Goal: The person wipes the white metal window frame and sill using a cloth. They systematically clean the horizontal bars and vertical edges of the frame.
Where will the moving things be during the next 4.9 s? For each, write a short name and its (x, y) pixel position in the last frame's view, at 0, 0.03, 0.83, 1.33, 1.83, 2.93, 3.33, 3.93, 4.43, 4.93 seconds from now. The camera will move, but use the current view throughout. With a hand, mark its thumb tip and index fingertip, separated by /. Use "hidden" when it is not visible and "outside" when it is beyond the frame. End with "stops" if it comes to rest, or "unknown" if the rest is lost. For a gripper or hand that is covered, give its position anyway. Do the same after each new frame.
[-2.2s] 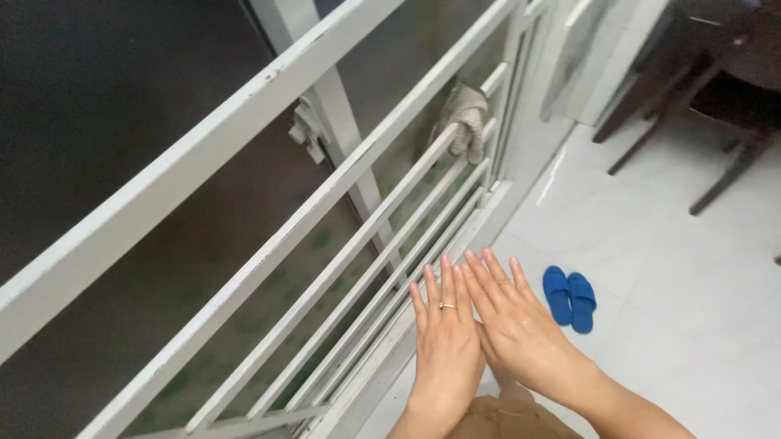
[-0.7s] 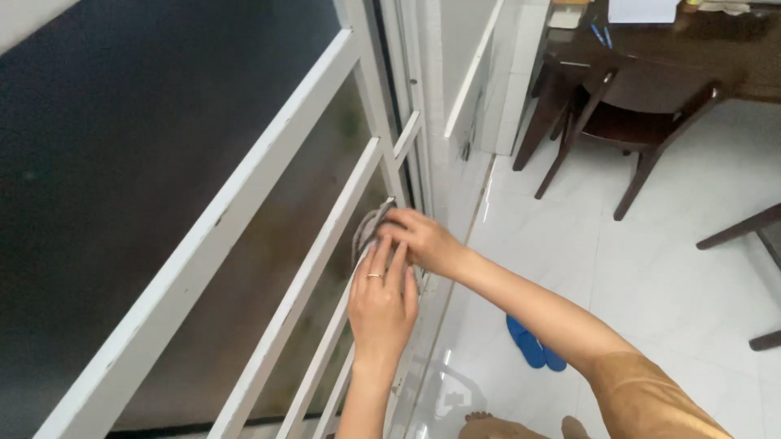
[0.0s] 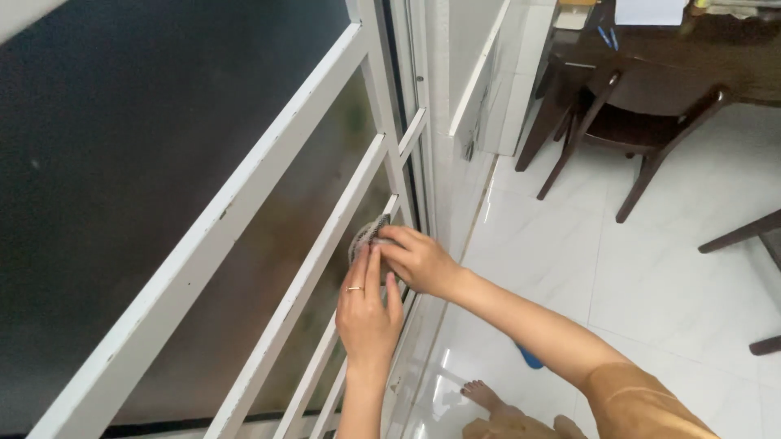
grey cleaning cloth: (370, 238) (376, 243) (391, 230) (395, 200) (360, 200) (371, 177) (361, 202) (309, 238) (316, 242) (421, 240)
left hand: (387, 275)/(375, 250) (386, 275)/(374, 250) (382, 272)/(367, 254) (391, 247)/(377, 226) (338, 243)/(322, 211) (346, 209)/(347, 180) (322, 247)/(326, 217) (343, 275)/(309, 269) (311, 282)/(312, 272) (404, 263)/(396, 256)
right hand: (386, 247)/(379, 244) (387, 246)/(380, 245) (391, 211)/(389, 209) (406, 191)/(402, 196) (370, 167)/(354, 160) (379, 152)/(371, 150) (369, 170)/(360, 169) (331, 239)/(307, 236) (337, 237)/(326, 241) (448, 220)/(429, 211)

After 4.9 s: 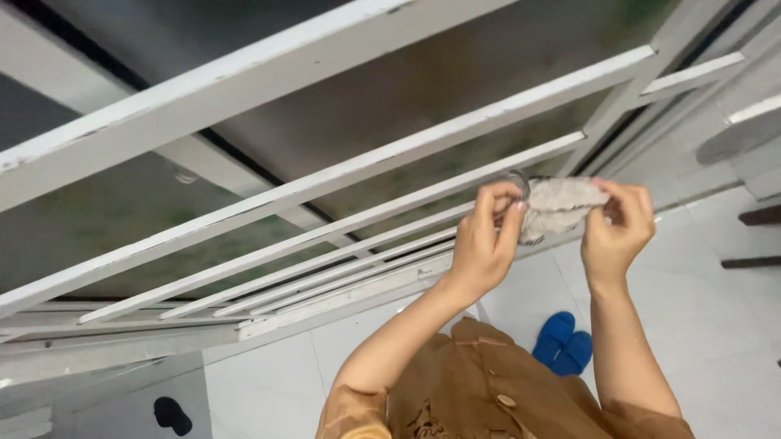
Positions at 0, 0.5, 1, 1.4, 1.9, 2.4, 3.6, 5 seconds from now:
grey cleaning cloth: (555, 204) (659, 109) (640, 98) (694, 33) (717, 6) outside (622, 87) outside
left hand: (518, 207)/(518, 195) (587, 182)/(590, 150) (598, 176)/(608, 138) (671, 140)/(715, 87) (632, 90)/(689, 40) (609, 73)/(661, 30) (657, 97)/(650, 73) outside
right hand: (603, 208)/(595, 183) (636, 122)/(663, 102) (620, 104)/(639, 102) (648, 61)/(689, 25) (654, 30)/(657, 43) (672, 8)/(660, 6) (613, 148)/(613, 147) outside

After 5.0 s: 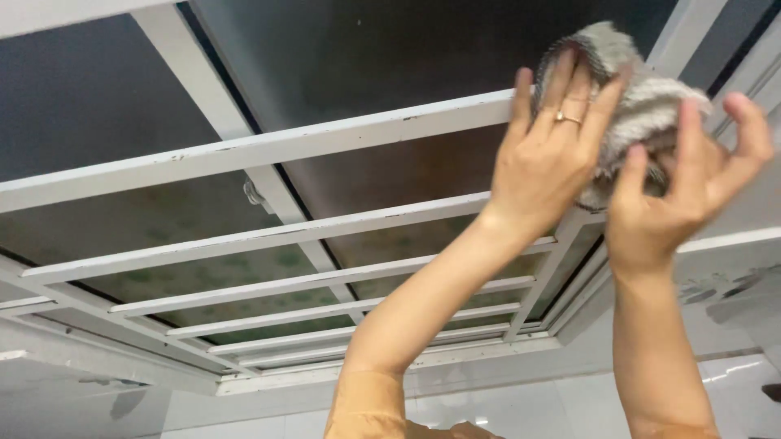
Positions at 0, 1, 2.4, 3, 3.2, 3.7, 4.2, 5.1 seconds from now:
grey cleaning cloth: (622, 110) (661, 72) (632, 205) (638, 206) (627, 212) (590, 200) (549, 210) (450, 204)
left hand: (601, 117)/(625, 67) (637, 97)/(660, 69) (627, 230)/(623, 221) (604, 244)/(614, 233) (598, 248)/(603, 243) (564, 236)/(572, 230) (521, 238)/(529, 227) (414, 225)/(425, 220)
right hand: (655, 146)/(679, 102) (687, 96)/(672, 77) (614, 234)/(624, 227) (603, 238)/(631, 210) (601, 237)/(624, 220) (561, 218)/(567, 216) (533, 232)/(535, 219) (456, 220)/(460, 215)

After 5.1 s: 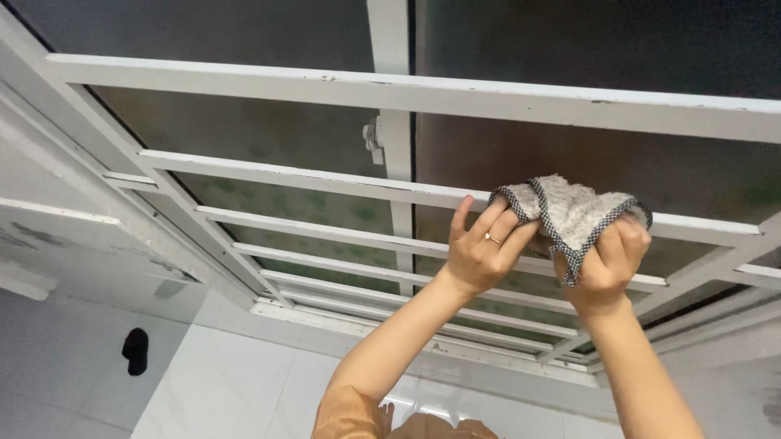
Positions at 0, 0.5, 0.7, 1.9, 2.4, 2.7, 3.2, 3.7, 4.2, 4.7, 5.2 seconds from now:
grey cleaning cloth: (571, 217) (553, 211) (558, 210) (532, 201) (575, 210) (470, 198) (434, 197) (419, 196) (355, 186) (271, 170) (355, 184)
left hand: (526, 227)/(536, 224) (510, 218)/(519, 218) (511, 218)/(524, 220) (488, 202)/(491, 199) (528, 218)/(529, 212) (420, 203)/(429, 202) (374, 204)/(390, 196) (349, 191)/(368, 191) (282, 180)/(304, 181) (220, 168)/(230, 173) (289, 177)/(300, 180)
right hand: (573, 236)/(574, 231) (550, 220)/(557, 220) (539, 236)/(560, 216) (535, 225)/(526, 240) (583, 253)/(575, 253) (487, 236)/(479, 244) (454, 232)/(445, 227) (439, 205)/(439, 222) (384, 203)/(381, 207) (287, 190)/(288, 202) (385, 189)/(388, 216)

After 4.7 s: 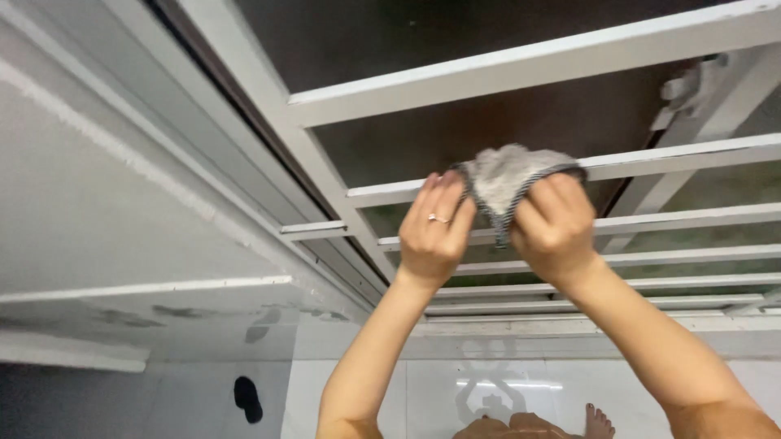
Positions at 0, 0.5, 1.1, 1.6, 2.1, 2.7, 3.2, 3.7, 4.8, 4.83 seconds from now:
grey cleaning cloth: (512, 179) (631, 169) (430, 189) (488, 177) (453, 186) (403, 213) (404, 189) (415, 145) (340, 240) (336, 238)
left hand: (471, 193)/(473, 196) (575, 181)/(579, 181) (398, 204)/(399, 202) (440, 197)/(450, 195) (415, 205)/(416, 197) (362, 235)/(373, 233) (334, 235)/(329, 203) (321, 229)/(305, 187) (338, 307)/(322, 276) (334, 306)/(321, 275)
right hand: (519, 199)/(521, 213) (633, 167)/(644, 197) (442, 198)/(445, 210) (530, 189)/(528, 209) (483, 181)/(492, 209) (430, 211)/(435, 237) (416, 263)/(420, 270) (450, 275)/(454, 274) (326, 256)/(326, 249) (320, 253)/(319, 248)

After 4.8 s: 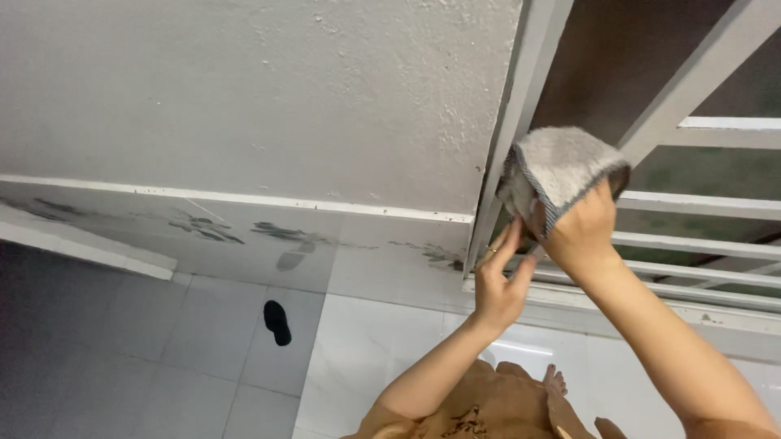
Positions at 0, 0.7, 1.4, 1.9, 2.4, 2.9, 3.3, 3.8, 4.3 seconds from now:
grey cleaning cloth: (561, 177) (525, 174) (530, 134) (526, 138) (563, 209) (548, 204) (532, 185) (587, 267) (678, 218)
left hand: (530, 256)/(520, 218) (493, 254)/(490, 221) (498, 255)/(491, 206) (513, 252)/(508, 209) (529, 276)/(530, 249) (523, 275)/(524, 264) (502, 247)/(512, 238) (594, 291)/(588, 271) (556, 235)/(568, 225)
right hand: (541, 192)/(537, 186) (516, 152)/(532, 139) (544, 98)/(542, 79) (528, 112)/(532, 96) (596, 215)/(592, 210) (537, 209)/(534, 211) (516, 206)/(511, 207) (567, 305)/(603, 281) (700, 248)/(730, 203)

